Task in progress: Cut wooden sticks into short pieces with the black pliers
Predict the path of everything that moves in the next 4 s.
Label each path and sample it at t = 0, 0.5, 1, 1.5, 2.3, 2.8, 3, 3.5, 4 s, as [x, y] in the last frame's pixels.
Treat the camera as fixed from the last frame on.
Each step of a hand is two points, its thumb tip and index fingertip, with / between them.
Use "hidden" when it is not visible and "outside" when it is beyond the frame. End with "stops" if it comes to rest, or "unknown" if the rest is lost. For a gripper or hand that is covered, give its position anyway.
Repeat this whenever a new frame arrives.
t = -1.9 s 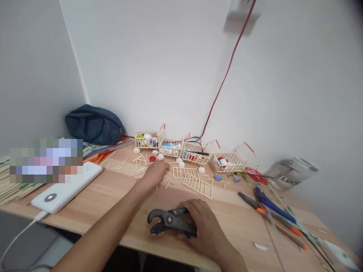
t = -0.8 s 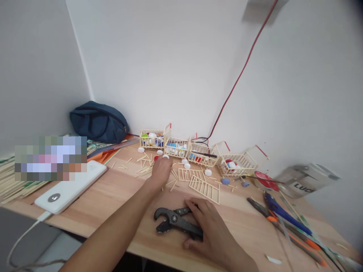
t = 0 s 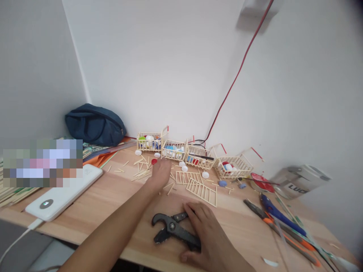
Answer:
short wooden stick: hidden [182, 143] [183, 145] [185, 147] [185, 148] [181, 148] [173, 164] [231, 172] [248, 162]
left hand: [165, 166]/[168, 168] [179, 148]/[182, 149] unknown
right hand: [184, 264]/[184, 207] [184, 260]/[182, 207] [187, 257]/[181, 207] [188, 253]/[183, 206] [188, 258]/[182, 208] [186, 261]/[183, 209] [186, 260]/[183, 209] [188, 259]/[186, 209] [193, 258]/[192, 209]

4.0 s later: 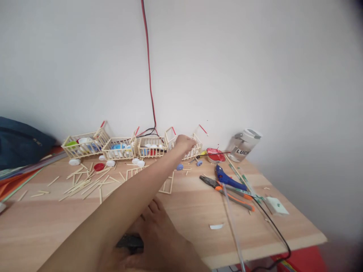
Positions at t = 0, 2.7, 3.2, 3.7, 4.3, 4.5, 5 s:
black pliers: [130, 243] [129, 198] [95, 230] [92, 232] stops
long wooden chopstick: hidden hidden hidden hidden outside outside [73, 241]
long wooden chopstick: hidden hidden hidden hidden outside outside [75, 240]
clear and green chopstick wrapper: hidden hidden hidden hidden outside outside [69, 252]
left hand: [196, 144]/[194, 146] outside unknown
right hand: outside/[124, 215] [130, 209]/[131, 209] [101, 247]/[112, 210] [101, 245]/[111, 207] [101, 248]/[112, 206] [94, 227]/[105, 197] [85, 214]/[72, 229]

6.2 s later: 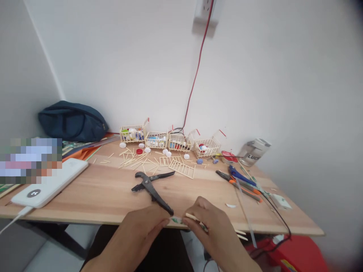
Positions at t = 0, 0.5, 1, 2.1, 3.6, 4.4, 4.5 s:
long wooden chopstick: [205, 227] [274, 171] [206, 184] [212, 160] [203, 150] [200, 152] [201, 153]
long wooden chopstick: [206, 229] [276, 173] [207, 185] [215, 162] [204, 151] [202, 155] [202, 155]
clear and green chopstick wrapper: [177, 220] [269, 179] [280, 201] stops
left hand: [167, 220]/[175, 228] [166, 208]/[170, 209] [193, 186]/[191, 178] [172, 156]/[173, 155] [172, 161]/[175, 163] stops
right hand: [184, 221]/[182, 225] [267, 173]/[272, 180] [207, 186]/[203, 194] [208, 157]/[210, 164] [201, 149]/[202, 152] stops

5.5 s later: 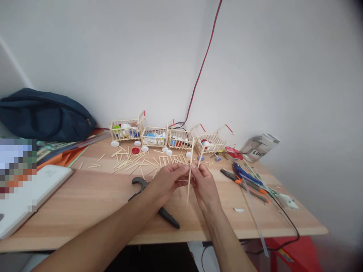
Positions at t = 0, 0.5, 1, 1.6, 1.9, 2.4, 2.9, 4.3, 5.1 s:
long wooden chopstick: [190, 170] [182, 181] [163, 160] [139, 137] [139, 139] [139, 145] stops
long wooden chopstick: [199, 163] [197, 171] [223, 169] [213, 160] [208, 159] [211, 161] [209, 163] [204, 169] [202, 169]
left hand: [192, 168]/[191, 171] [187, 174]/[185, 183] [165, 154]/[166, 157] [134, 139]/[136, 141] [141, 141]/[143, 143] [144, 140]/[146, 141] stops
right hand: [192, 166]/[190, 167] [188, 173]/[185, 175] [211, 162]/[205, 162] [201, 161]/[197, 162] [197, 160]/[193, 162] [200, 163]/[196, 164] [199, 165]/[194, 167] [195, 170]/[191, 172] [192, 171]/[189, 173]

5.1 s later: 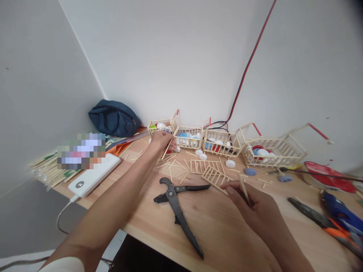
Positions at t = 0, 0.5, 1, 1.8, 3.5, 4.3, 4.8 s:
black pliers: [174, 199] [174, 199] [174, 199] [174, 199] [190, 166] [184, 166] [185, 165]
long wooden chopstick: [168, 146] [168, 145] [168, 145] [172, 139] [168, 144] [170, 147] [170, 148]
long wooden chopstick: [245, 191] [245, 191] [244, 191] [215, 202] [189, 197] stops
left hand: [175, 139]/[175, 141] [174, 139]/[174, 140] [174, 139]/[174, 140] [172, 141]/[171, 144] [167, 146]/[167, 149] [169, 149]/[166, 152] [170, 154]/[166, 155]
right hand: [229, 189]/[225, 190] [229, 189]/[225, 190] [229, 189]/[224, 190] [222, 211]/[218, 203] [191, 166]/[185, 169] [180, 172]/[181, 173] [181, 176]/[184, 174]

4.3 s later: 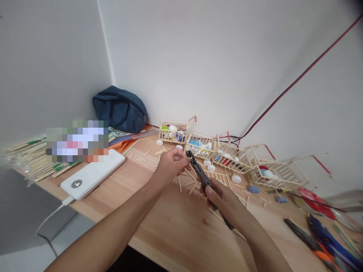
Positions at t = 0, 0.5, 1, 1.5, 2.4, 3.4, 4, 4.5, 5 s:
black pliers: [203, 178] [201, 177] [205, 178] [204, 179] [209, 174] [196, 202] [185, 206] stops
long wooden chopstick: [192, 156] [192, 158] [199, 161] [202, 161] [205, 159] [187, 184] [172, 193] stops
left hand: [192, 159]/[186, 161] [191, 164]/[186, 164] [194, 166]/[189, 165] [197, 169]/[192, 167] [198, 165]/[197, 163] [177, 189]/[178, 200] [169, 196]/[168, 206] [171, 195]/[171, 202] [171, 195]/[172, 202]
right hand: [204, 186]/[198, 185] [201, 190]/[200, 186] [204, 194]/[205, 183] [202, 194]/[209, 196] [206, 188]/[212, 188] [195, 218]/[207, 233] [186, 222]/[192, 239] [186, 221]/[197, 241] [187, 220]/[198, 240]

